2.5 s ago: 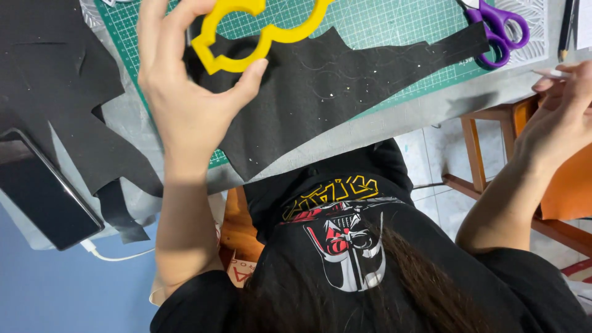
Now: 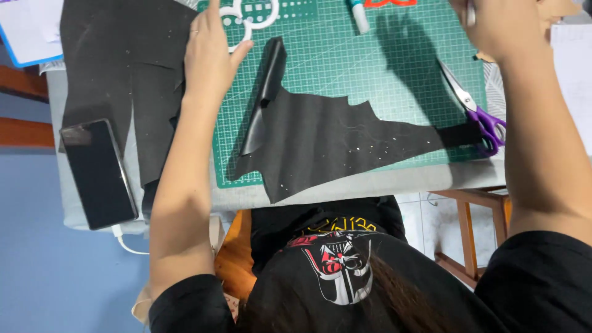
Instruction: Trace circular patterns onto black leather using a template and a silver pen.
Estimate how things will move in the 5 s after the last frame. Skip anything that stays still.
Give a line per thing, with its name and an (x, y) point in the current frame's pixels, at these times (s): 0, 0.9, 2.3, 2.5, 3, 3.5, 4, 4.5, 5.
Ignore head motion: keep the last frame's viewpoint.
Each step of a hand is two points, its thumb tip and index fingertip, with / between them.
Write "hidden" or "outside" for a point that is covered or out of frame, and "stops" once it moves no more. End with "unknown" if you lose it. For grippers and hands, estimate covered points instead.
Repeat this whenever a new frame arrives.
white double-ring template: (243, 20) (337, 155) (309, 154) (309, 153) (360, 105) (446, 86) (498, 89) (340, 148) (342, 151)
silver pen: hidden (450, 125) (394, 123) (381, 129) (449, 117) (520, 129) (554, 138) (419, 136) (422, 135)
black leather piece with curled edge: (328, 139) (327, 145) (338, 146) (338, 145) (339, 146) (331, 126) (334, 126) (338, 117) (338, 117)
left hand: (250, 44)/outside (328, 175)/(329, 130) (305, 175)/(303, 126) (306, 174)/(305, 125) (332, 204)/(338, 181) (315, 181)/(320, 160) (313, 180)/(309, 149) (329, 176)/(313, 128) (328, 176)/(317, 135)

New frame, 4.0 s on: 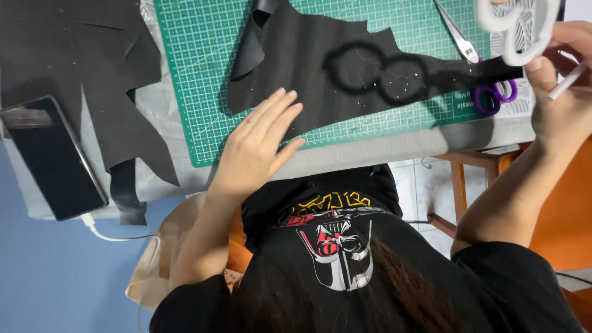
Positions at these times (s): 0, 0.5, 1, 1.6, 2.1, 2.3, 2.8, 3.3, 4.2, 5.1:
white double-ring template: (516, 19) (332, 101) stops
silver pen: (575, 76) (422, 82) (426, 81) stops
left hand: (303, 140)/(297, 104) (321, 134)/(300, 77) (319, 134)/(304, 86) (318, 135)/(303, 87) (318, 132)/(302, 85) (319, 132)/(302, 85) (318, 133)/(301, 86) (319, 131)/(299, 84) (319, 135)/(302, 88) (320, 132)/(303, 86)
right hand: (518, 53)/(543, 34) (380, 108)/(382, 84) (384, 105)/(381, 85) stops

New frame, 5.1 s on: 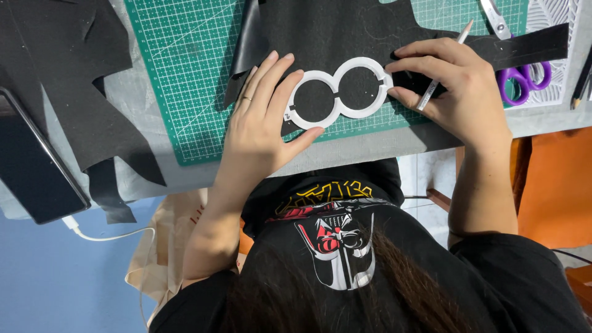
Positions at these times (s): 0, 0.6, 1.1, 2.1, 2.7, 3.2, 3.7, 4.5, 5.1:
silver pen: (446, 66) (446, 66) (452, 65) (339, 95) (355, 96) (375, 110) (377, 106) (339, 96) (337, 98)
left hand: (321, 127)/(302, 75) (325, 127)/(304, 77) (326, 125)/(312, 72) stops
right hand: (391, 92)/(394, 68) (394, 92)/(394, 69) (407, 85)/(400, 61) (308, 101)/(329, 93) (327, 83)/(338, 86) (349, 90)/(366, 100) (350, 88)/(367, 97) (308, 90)/(326, 93) (308, 96)/(329, 97)

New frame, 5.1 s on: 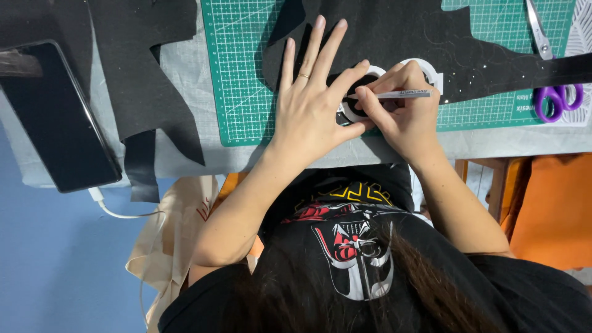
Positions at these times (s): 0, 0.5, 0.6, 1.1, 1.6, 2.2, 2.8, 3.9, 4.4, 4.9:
silver pen: (390, 94) (397, 87) (420, 83) (396, 95) (390, 96) (412, 54) (414, 50) (388, 84) (443, 49) (465, 70)
right hand: (360, 90)/(383, 92) (370, 74)/(389, 81) (388, 70)/(409, 77) (367, 89)/(394, 88) (362, 92)/(388, 92) (389, 85)/(404, 68) (388, 82)/(403, 62) (358, 92)/(386, 82) (406, 69)/(415, 61) (409, 117)/(419, 64)

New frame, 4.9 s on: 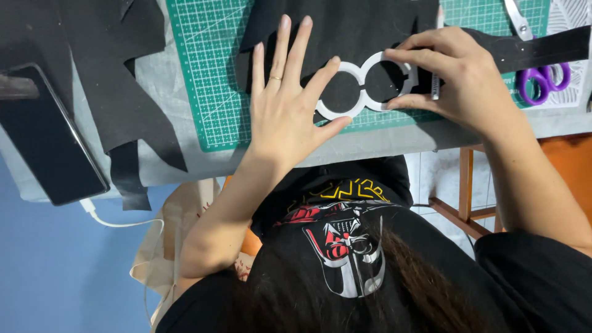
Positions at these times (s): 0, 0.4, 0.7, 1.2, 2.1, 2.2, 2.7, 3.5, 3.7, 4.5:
silver pen: (438, 56) (433, 54) (469, 51) (421, 68) (415, 75) (423, 77) (436, 96) (421, 80) (406, 85) (404, 78)
left hand: (346, 120)/(339, 62) (380, 110)/(381, 52) (378, 111)/(377, 57) (380, 109)/(382, 56) (377, 112)/(380, 57) (378, 111)/(380, 57) (376, 110)/(378, 56) (378, 112)/(379, 57) (379, 108)/(379, 57) (379, 107)/(377, 56)
right hand: (389, 108)/(391, 54) (388, 108)/(389, 57) (474, 48)/(423, 44) (387, 71)/(417, 61) (380, 67)/(404, 68) (394, 64)/(415, 69) (408, 77)/(428, 84) (393, 65)/(411, 69) (375, 73)/(398, 78) (374, 74)/(401, 71)

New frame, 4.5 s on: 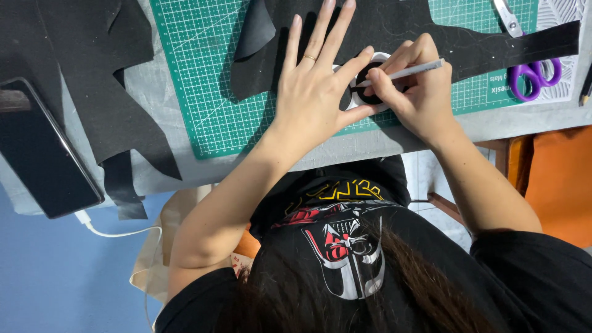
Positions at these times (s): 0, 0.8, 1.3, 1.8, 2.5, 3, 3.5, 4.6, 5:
silver pen: (401, 73) (434, 96) (418, 77) (403, 89) (425, 43) (426, 37) (427, 39) (405, 77) (402, 78)
right hand: (369, 70)/(397, 66) (407, 75)/(425, 83) (387, 85)/(412, 66) (375, 84)/(402, 82) (401, 75)/(413, 60) (404, 58)/(416, 49) (406, 59)/(417, 49) (373, 83)/(401, 73) (372, 82)/(399, 74)

